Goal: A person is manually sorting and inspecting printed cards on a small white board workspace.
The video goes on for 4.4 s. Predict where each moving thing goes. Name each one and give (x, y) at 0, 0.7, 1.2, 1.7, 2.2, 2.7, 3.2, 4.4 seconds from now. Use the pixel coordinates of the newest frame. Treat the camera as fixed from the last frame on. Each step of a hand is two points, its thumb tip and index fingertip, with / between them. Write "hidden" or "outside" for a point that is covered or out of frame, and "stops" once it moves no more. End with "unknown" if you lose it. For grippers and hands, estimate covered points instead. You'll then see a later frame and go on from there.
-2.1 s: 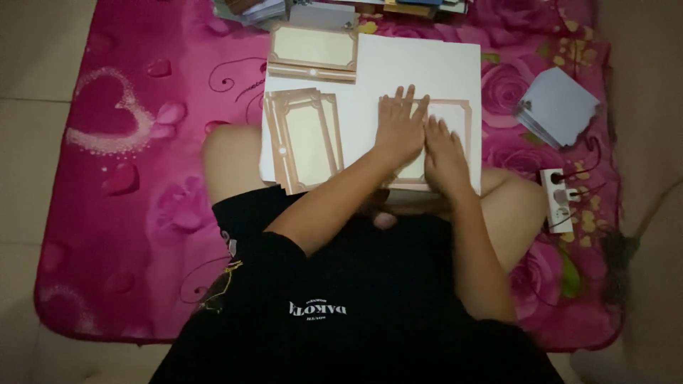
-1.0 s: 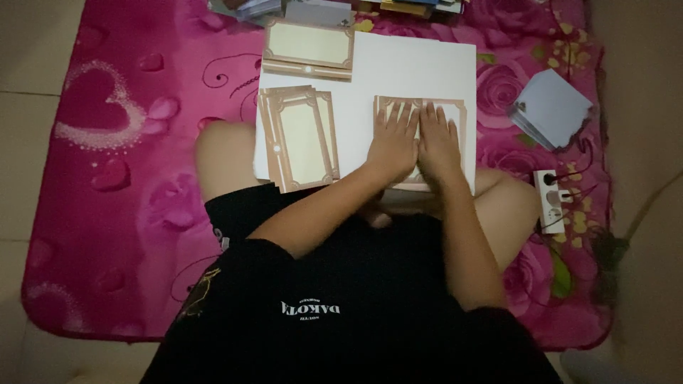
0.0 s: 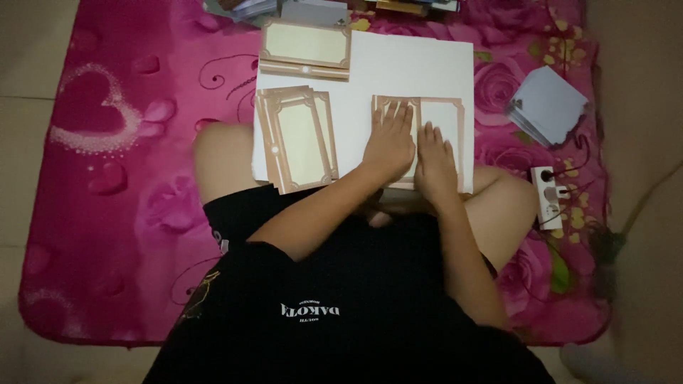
brown-bordered cream folding card: (396, 142) (398, 143) (399, 142) (372, 156) (308, 145) stops
brown-bordered cream folding card: (444, 128) (444, 128) (444, 128) (444, 128) (444, 128) (444, 128) (428, 136) (395, 143)
left hand: (410, 140)/(412, 110) (410, 140)/(412, 111) (416, 151)/(425, 125) (380, 183)/(398, 164) (329, 184)/(346, 170) (358, 196)/(361, 164) (424, 163)/(428, 133) (410, 151)/(418, 123)
right hand: (424, 156)/(421, 128) (426, 164)/(424, 134) (439, 125)/(430, 117) (438, 131)/(433, 122) (435, 132)/(433, 121) (431, 156)/(463, 135) (442, 157)/(463, 149) (424, 154)/(420, 125)

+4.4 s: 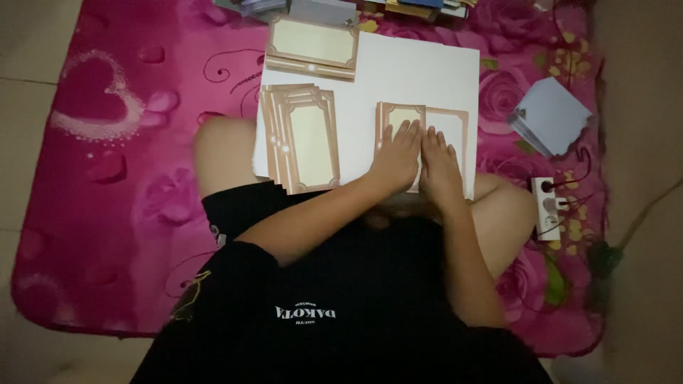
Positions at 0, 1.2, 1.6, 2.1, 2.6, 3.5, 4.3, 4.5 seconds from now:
left hand: (413, 157)/(422, 130) (418, 142)/(419, 113) stops
right hand: (426, 160)/(424, 132) (428, 134)/(425, 108) (426, 157)/(426, 130) (428, 170)/(424, 144) (427, 159)/(427, 133) (428, 155)/(425, 128) (426, 142)/(428, 113) (422, 164)/(422, 137)

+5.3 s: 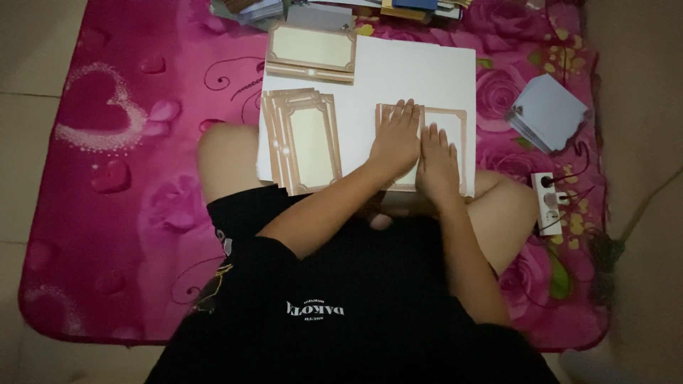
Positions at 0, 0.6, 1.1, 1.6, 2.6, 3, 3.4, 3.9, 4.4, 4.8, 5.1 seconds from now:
left hand: (410, 137)/(418, 109) (410, 138)/(417, 108) (409, 136)/(416, 108) (421, 128)/(424, 105) (416, 145)/(418, 116) (416, 145)/(420, 116) (415, 145)/(419, 117) (417, 146)/(420, 117) (420, 127)/(419, 103) (415, 135)/(416, 108) (414, 136)/(417, 106)
right hand: (424, 153)/(425, 128) (424, 169)/(419, 142) (426, 161)/(425, 136) (427, 160)/(427, 134) (426, 131)/(425, 105) (426, 159)/(426, 134) (429, 139)/(424, 115) (427, 126)/(424, 104) (422, 149)/(424, 123) (427, 157)/(420, 130) (427, 125)/(420, 101)

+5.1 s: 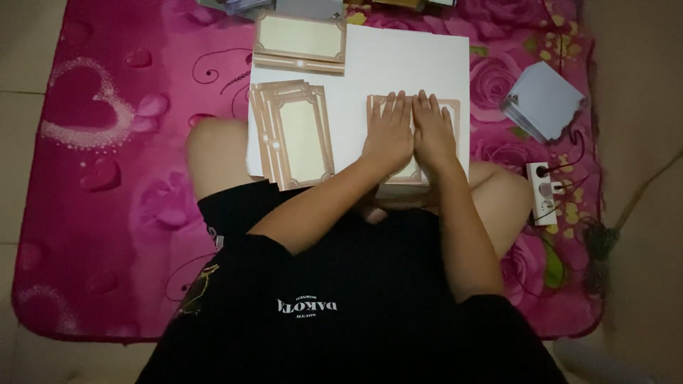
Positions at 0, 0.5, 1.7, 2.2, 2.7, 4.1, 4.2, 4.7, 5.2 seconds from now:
left hand: (407, 131)/(409, 101) (410, 131)/(410, 101) (416, 124)/(413, 99) (412, 130)/(413, 101) (416, 123)/(416, 94) (408, 123)/(407, 95) (412, 121)/(408, 94) (407, 122)/(409, 93) (416, 149)/(420, 121)
right hand: (420, 120)/(414, 96) (420, 136)/(417, 110) (421, 152)/(421, 129) (421, 155)/(420, 129) (422, 149)/(421, 125) (422, 159)/(416, 132) (421, 151)/(418, 124) (422, 158)/(420, 133) (430, 107)/(429, 83)

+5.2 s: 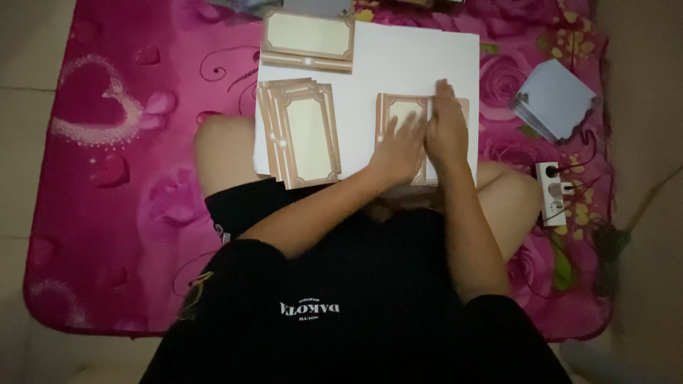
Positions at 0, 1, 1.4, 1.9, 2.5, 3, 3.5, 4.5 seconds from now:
brown-bordered cream folding card: (404, 139) (310, 134) (305, 136) stops
brown-bordered cream folding card: (454, 139) (454, 139) (454, 139) (439, 133) (458, 113) (438, 127) (433, 128) (413, 135)
left hand: (422, 150)/(426, 122) (345, 189)/(346, 160) (339, 192)/(336, 169) (424, 152)/(430, 138) (435, 141)/(430, 134) (429, 136)/(425, 115) (418, 131)/(417, 107) (411, 136)/(419, 107)
right hand: (437, 108)/(437, 84) (440, 109)/(443, 92) (451, 119)/(450, 104) (432, 163)/(474, 149) (433, 161)/(444, 139) (429, 159)/(437, 136) (427, 156)/(432, 132) (426, 152)/(426, 123)

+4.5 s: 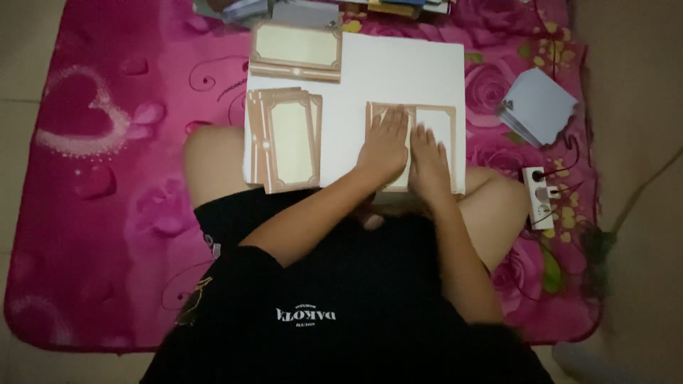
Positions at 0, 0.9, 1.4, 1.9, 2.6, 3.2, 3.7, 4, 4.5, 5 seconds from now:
left hand: (399, 143)/(406, 113) (397, 136)/(405, 108) (399, 134)/(405, 108) (403, 136)/(406, 106) (402, 137)/(406, 110) (404, 137)/(406, 110) (405, 135)/(410, 110) (406, 135)/(409, 110) (409, 130)/(414, 109) (412, 133)/(416, 109)
right hand: (415, 158)/(413, 129) (417, 151)/(416, 125) (417, 133)/(417, 106) (414, 142)/(418, 113) (415, 137)/(416, 111) (414, 138)/(413, 113) (418, 132)/(416, 106) (418, 163)/(418, 137) (419, 153)/(420, 125) (417, 147)/(419, 119)

